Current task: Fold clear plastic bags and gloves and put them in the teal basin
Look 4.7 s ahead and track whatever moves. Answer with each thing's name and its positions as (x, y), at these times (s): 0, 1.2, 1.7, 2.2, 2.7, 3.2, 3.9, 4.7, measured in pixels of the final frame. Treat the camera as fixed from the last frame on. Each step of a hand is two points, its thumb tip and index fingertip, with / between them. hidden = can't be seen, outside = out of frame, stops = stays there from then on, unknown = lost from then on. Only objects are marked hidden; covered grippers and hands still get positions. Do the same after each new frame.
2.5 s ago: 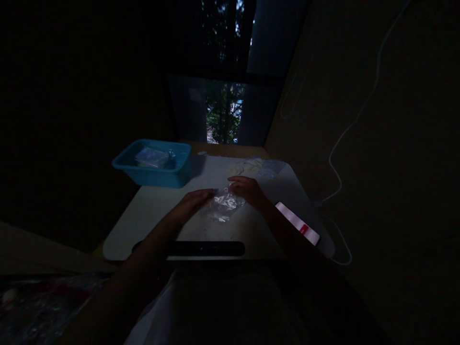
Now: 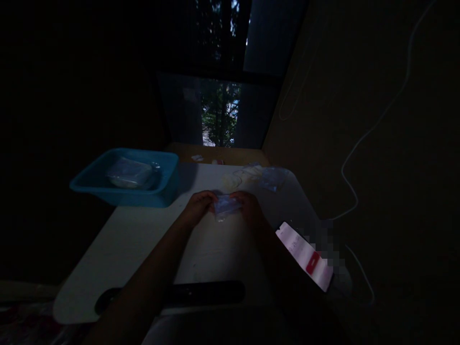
small clear plastic bag: (226, 206) (222, 197) (222, 202) (228, 199) (222, 177) (168, 186) (168, 193) (144, 172)
teal plastic basin: (130, 177) (130, 177) (130, 177) (154, 184) (174, 189) (182, 197) stops
left hand: (215, 202)/(217, 201) (221, 197)/(217, 194) (202, 206)/(202, 198) unknown
right hand: (234, 201)/(230, 198) (229, 198)/(231, 189) (231, 200)/(236, 207) (238, 198)/(243, 205) (233, 178)/(237, 185) (178, 177)/(179, 182) (193, 174)/(190, 175) (218, 191)/(218, 196)

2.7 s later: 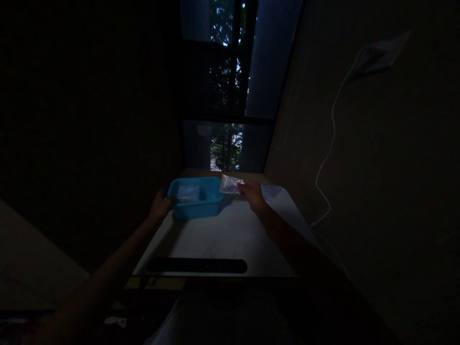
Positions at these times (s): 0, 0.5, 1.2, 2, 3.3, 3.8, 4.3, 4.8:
small clear plastic bag: (231, 185) (194, 193) (193, 197) (182, 181) stops
teal plastic basin: (196, 197) (203, 201) (201, 201) (202, 199) (185, 185) stops
clear plastic glove: hidden hidden hidden hidden (259, 196) (247, 204) (230, 217) (229, 220)
left hand: (176, 197)/(168, 190) (178, 196)/(181, 190) (188, 199)/(189, 198) (191, 201)/(190, 207) (205, 213)/(212, 207) (220, 207)/(223, 205) (219, 197)/(223, 199) (227, 206)/(224, 208)
right hand: (238, 184)/(240, 189) (202, 187)/(203, 189) (211, 185)/(209, 187) (228, 197)/(227, 201) (255, 203)/(256, 198) (236, 219)/(236, 213) (237, 202)/(237, 199) (232, 203)/(232, 200)

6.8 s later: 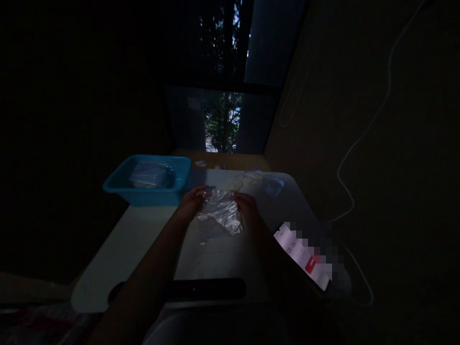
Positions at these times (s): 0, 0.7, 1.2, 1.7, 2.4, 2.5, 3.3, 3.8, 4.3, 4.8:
left hand: (208, 193)/(208, 188) (211, 198)/(210, 192) (211, 197)/(209, 197) (211, 197)/(208, 197) (215, 199)/(212, 200) (213, 198)/(211, 200) (212, 196)/(209, 201) (213, 199)/(214, 198) stops
right hand: (233, 198)/(234, 204) (232, 199)/(233, 203) (232, 199)/(231, 202) (231, 198)/(231, 203) (231, 200)/(229, 201) (231, 200)/(229, 201) (229, 201)/(228, 199) (230, 201)/(227, 193) (232, 202)/(229, 203) (230, 204)/(228, 205)

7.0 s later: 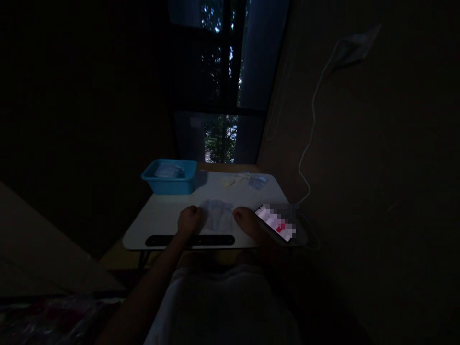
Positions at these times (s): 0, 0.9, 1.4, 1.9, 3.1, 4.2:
left hand: (200, 210)/(200, 217) (191, 222)/(194, 222) (196, 221)/(189, 216) (189, 219)/(182, 216) (193, 220)/(193, 219) (202, 226)/(207, 220)
right hand: (236, 216)/(232, 217) (232, 229)/(226, 222) (232, 230)/(226, 221) stops

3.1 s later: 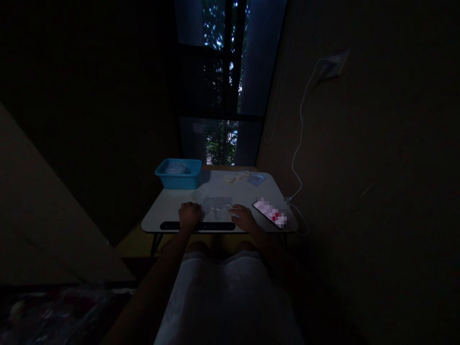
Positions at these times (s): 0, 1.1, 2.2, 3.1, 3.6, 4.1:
clear plastic glove: (215, 207) (218, 207) (214, 204) (214, 198) stops
left hand: (198, 209)/(199, 209) (207, 213)/(211, 210) (213, 216)/(215, 205) (211, 217)/(212, 201) (211, 218)/(214, 215) (212, 219)/(215, 214)
right hand: (233, 218)/(227, 211) (231, 219)/(228, 210) (226, 210)/(224, 201) unknown

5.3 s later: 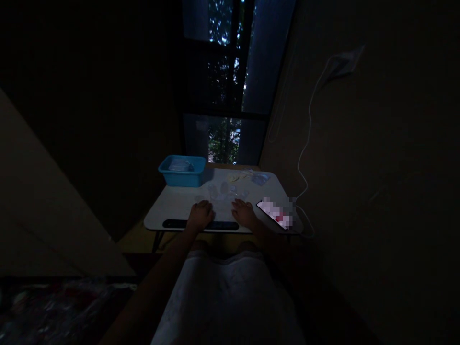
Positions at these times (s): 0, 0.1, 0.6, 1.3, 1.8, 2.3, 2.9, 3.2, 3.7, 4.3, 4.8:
right hand: (233, 211)/(231, 203) (232, 212)/(231, 203) (240, 205)/(241, 201) stops

